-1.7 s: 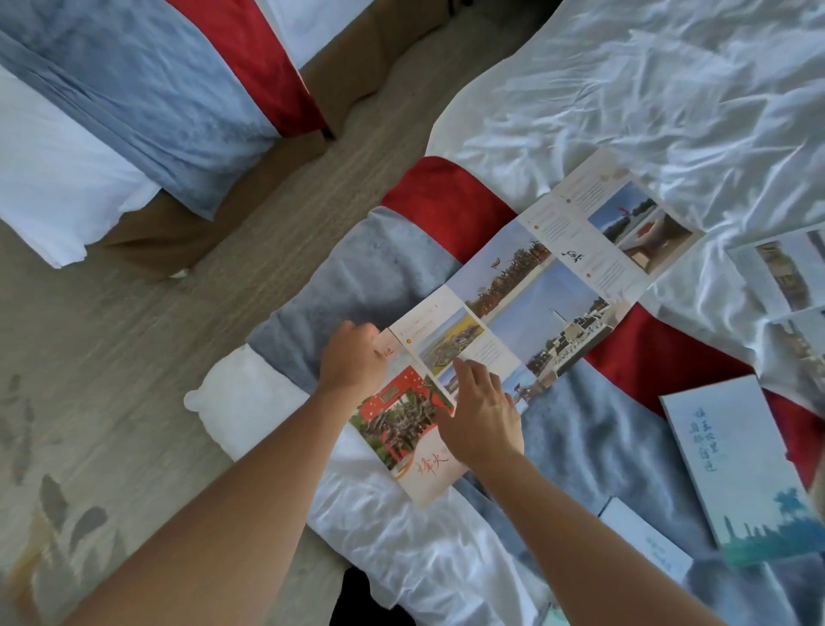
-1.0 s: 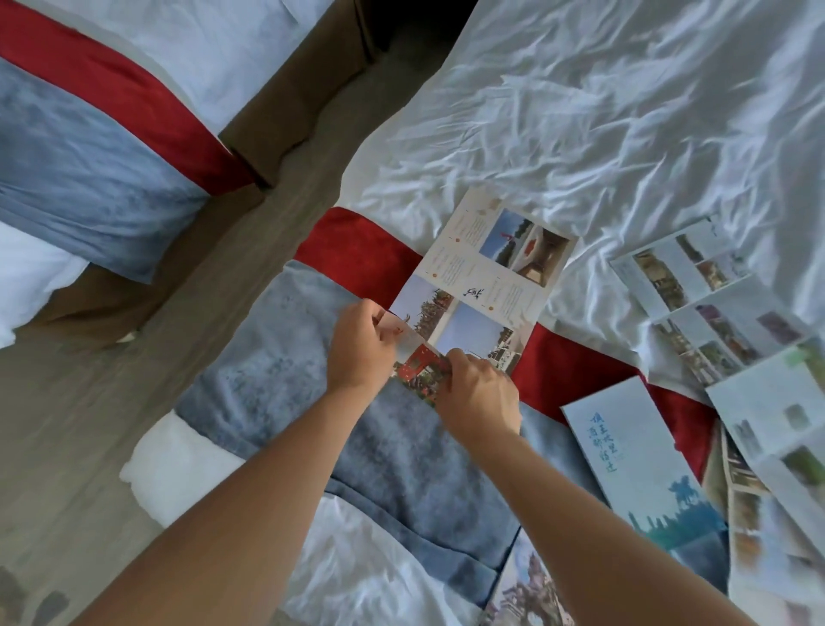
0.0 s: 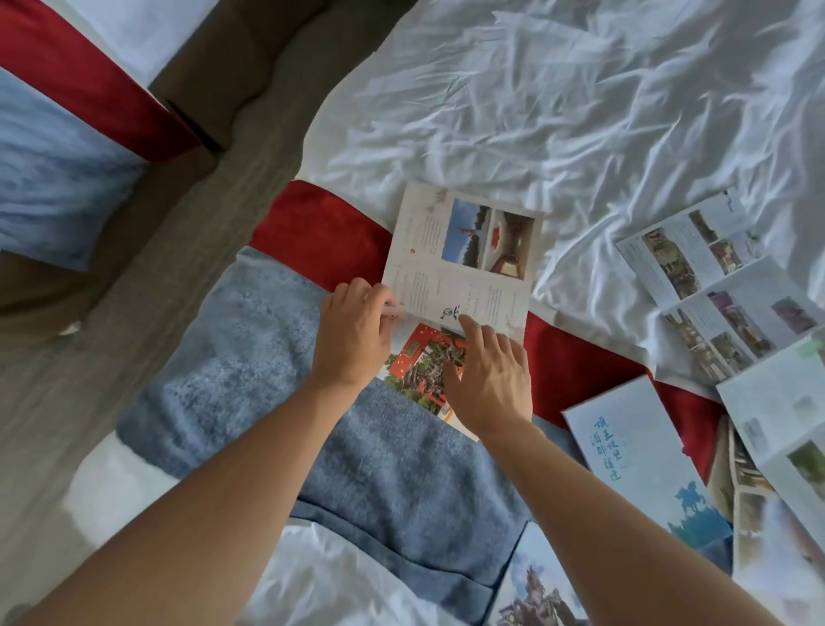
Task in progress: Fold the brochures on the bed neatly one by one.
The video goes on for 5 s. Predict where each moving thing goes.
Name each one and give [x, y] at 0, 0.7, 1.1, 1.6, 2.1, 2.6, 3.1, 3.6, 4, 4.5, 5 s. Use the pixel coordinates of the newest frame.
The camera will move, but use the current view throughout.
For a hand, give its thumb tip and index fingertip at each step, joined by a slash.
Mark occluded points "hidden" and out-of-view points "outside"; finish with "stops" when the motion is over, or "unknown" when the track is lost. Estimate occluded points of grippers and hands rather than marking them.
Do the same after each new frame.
brochure with red gate cover: [451, 303] [459, 313] [474, 310] [480, 330] [527, 425] [541, 591] outside outside outside [534, 621] outside
left hand: [381, 316]/[385, 307] [400, 301]/[384, 264] [410, 297]/[402, 259] [422, 328]/[399, 280] [499, 431]/[494, 368] [497, 575]/[520, 522] outside/[529, 599] [497, 616]/[524, 579] outside/[546, 589] [510, 620]/[542, 580] outside/[563, 593]
right hand: [447, 363]/[463, 322] [482, 333]/[485, 312] [500, 301]/[498, 282] [514, 334]/[501, 302] [575, 449]/[574, 414] outside/[617, 569] outside outside outside/[562, 611] [553, 624]/[568, 576] outside/[612, 625]

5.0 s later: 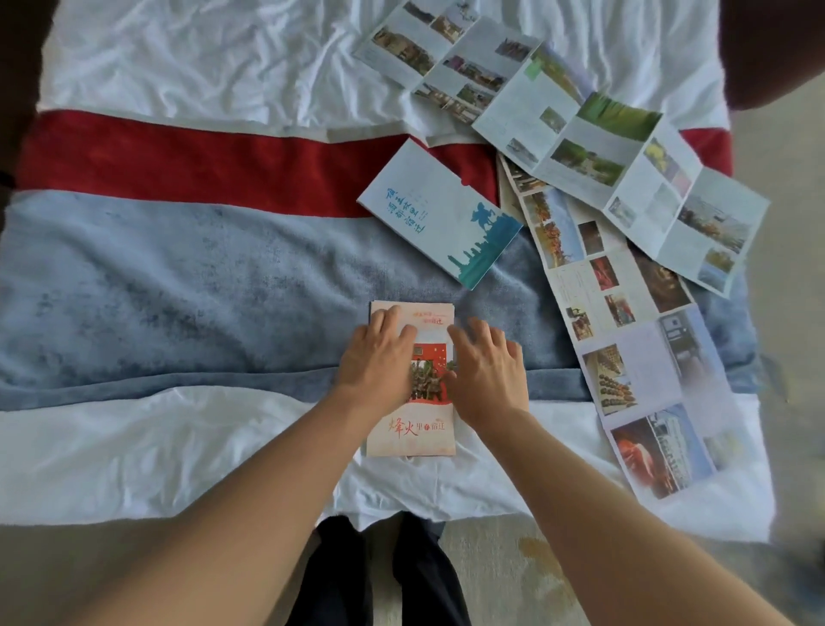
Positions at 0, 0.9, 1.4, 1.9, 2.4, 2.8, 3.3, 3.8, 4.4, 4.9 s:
brochure with red gate cover: [415, 379] [359, 369] stops
pink brochure with wine jar cover: [619, 323] [626, 320] [623, 327] [639, 335] [641, 305] [619, 304] [627, 300] [623, 304] [624, 304] [601, 307]
left hand: [403, 367]/[411, 330] [636, 387]/[641, 362] [663, 417]/[684, 383] [743, 455]/[731, 392] [707, 394]/[700, 372] [650, 373]/[673, 325] [681, 393]/[660, 318] [636, 385]/[633, 316] [607, 355]/[587, 305] [634, 352]/[573, 318]
right hand: [451, 365]/[453, 330] [648, 400]/[666, 366] [706, 424]/[742, 405] [758, 433]/[745, 413] [780, 385]/[752, 396] [694, 385]/[701, 387] [714, 400]/[704, 385] [714, 395]/[748, 373] [677, 359]/[725, 331] [700, 362]/[686, 347]

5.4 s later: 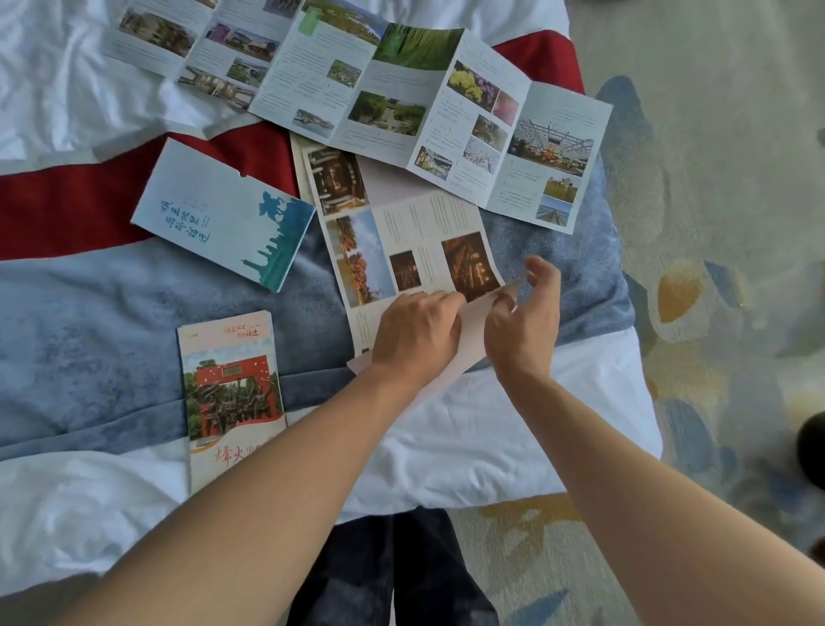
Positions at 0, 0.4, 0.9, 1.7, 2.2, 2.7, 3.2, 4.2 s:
pink brochure with wine jar cover: [412, 265] [441, 288] [425, 259] [428, 252] [449, 274] [467, 242] [467, 238] [443, 174]
left hand: [452, 311]/[450, 315] [448, 306]/[437, 280] [396, 273]/[402, 241] [438, 265]/[437, 250] [435, 281]/[442, 261] [452, 236]/[458, 185] [445, 248]/[448, 206] [397, 207]/[401, 207]
right hand: [511, 299]/[520, 264] [529, 302]/[527, 274] [496, 263]/[512, 244] [501, 281]/[489, 266] [502, 288]/[500, 273] [533, 252]/[536, 240] [524, 261]/[551, 234] [483, 248]/[502, 219]

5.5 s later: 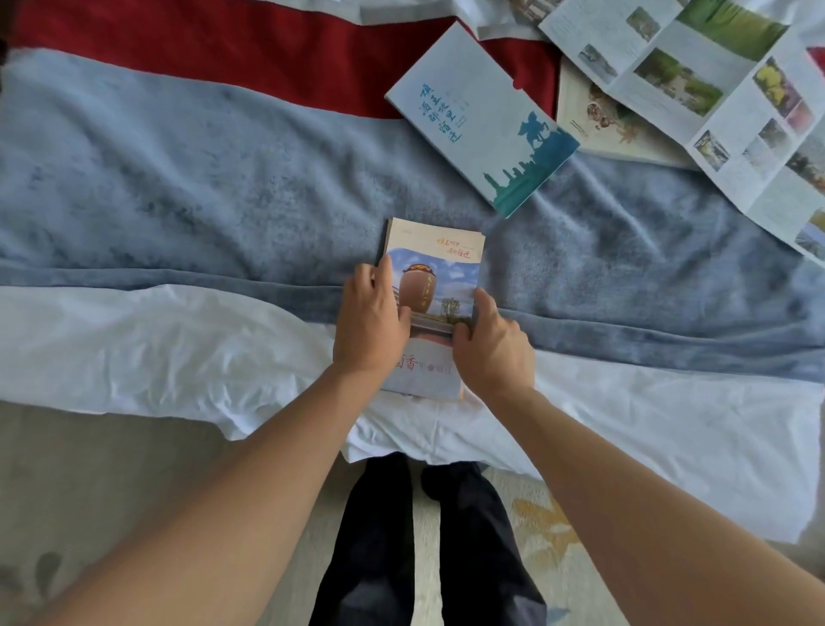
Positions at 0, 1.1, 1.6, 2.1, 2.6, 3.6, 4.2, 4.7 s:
pink brochure with wine jar cover: [428, 310] [425, 307] [472, 312] stops
brochure with blossom cover: [703, 71] [703, 71] [703, 71] [703, 71] [703, 71] [706, 65] [714, 93] [705, 100]
left hand: [403, 310]/[386, 260] [429, 338]/[430, 298] [486, 243]/[484, 229] [629, 202]/[622, 175] [626, 157]/[631, 134] [649, 102]/[654, 86] [584, 74]/[544, 69] [584, 73]/[594, 78]
right hand: [468, 324]/[473, 296] [440, 299]/[446, 252] [536, 247]/[546, 211] [658, 210]/[678, 177] [627, 185]/[680, 137] [658, 192]/[683, 150] [652, 198]/[680, 155] [631, 183]/[655, 142]

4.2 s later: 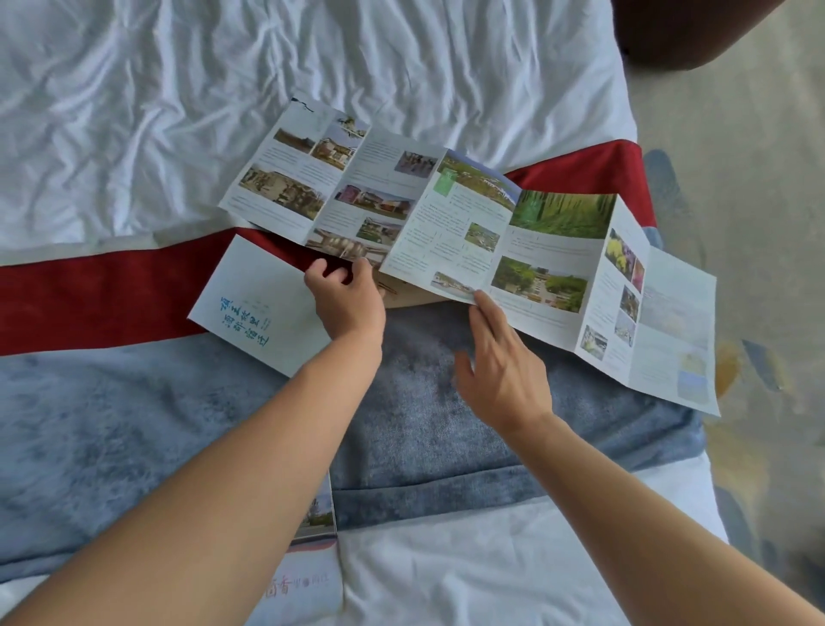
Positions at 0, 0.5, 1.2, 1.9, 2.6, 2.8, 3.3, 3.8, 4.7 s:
brochure with blossom cover: [483, 243] [480, 249] [502, 254] [536, 262] [543, 267] [544, 261] [594, 288] [620, 298] [601, 281]
left hand: [358, 261]/[326, 259] [361, 257]/[374, 255] [415, 273]/[415, 285] [371, 265]/[375, 258] [405, 295]/[410, 286] [411, 294]/[411, 288] [521, 315]/[519, 305] [572, 360]/[574, 351] [585, 320]/[568, 285]
right hand: [462, 350]/[476, 301] [437, 343]/[449, 296] [418, 344]/[439, 277] [433, 347]/[457, 286] [461, 363]/[469, 321] [484, 371]/[504, 333] [497, 385]/[502, 334] [641, 390]/[658, 359] [597, 381]/[620, 343]

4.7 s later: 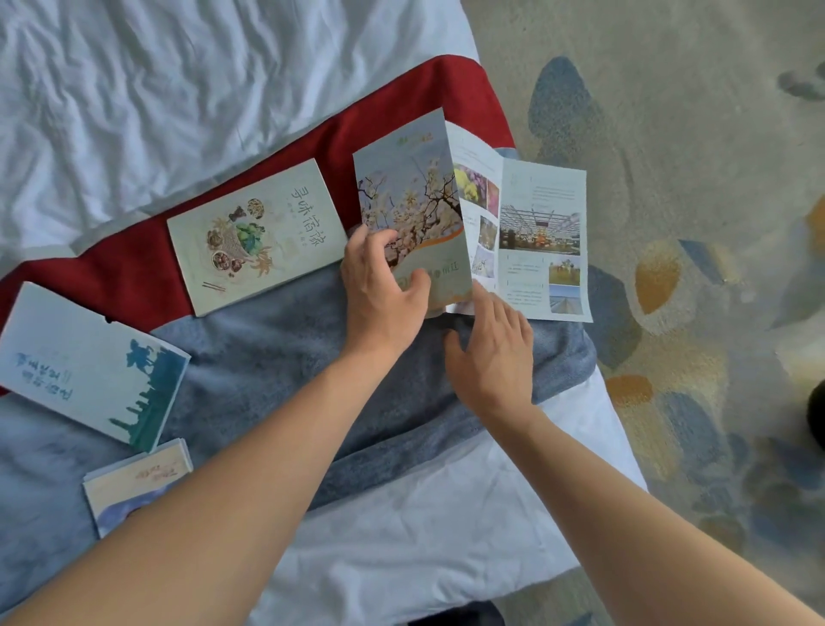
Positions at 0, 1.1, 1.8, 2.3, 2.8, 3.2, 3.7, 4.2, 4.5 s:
brochure with blossom cover: [445, 222] [504, 265] [463, 302] [279, 396] [124, 563] [129, 582] [148, 561] [153, 551] [136, 569]
left hand: [417, 271]/[394, 237] [455, 276]/[455, 241] [412, 301]/[414, 263] [241, 410]/[227, 384] [102, 576]/[87, 561] [125, 601]/[103, 583] [184, 600]/[153, 527] [181, 587]/[154, 519] [146, 539]/[125, 516]
right hand: [454, 332]/[472, 285] [573, 314]/[571, 298] [491, 339]/[498, 289] [339, 416]/[319, 380] [206, 555]/[187, 531] [202, 582]/[185, 565] [193, 585]/[175, 520] [175, 553]/[169, 476] [169, 495]/[178, 446]

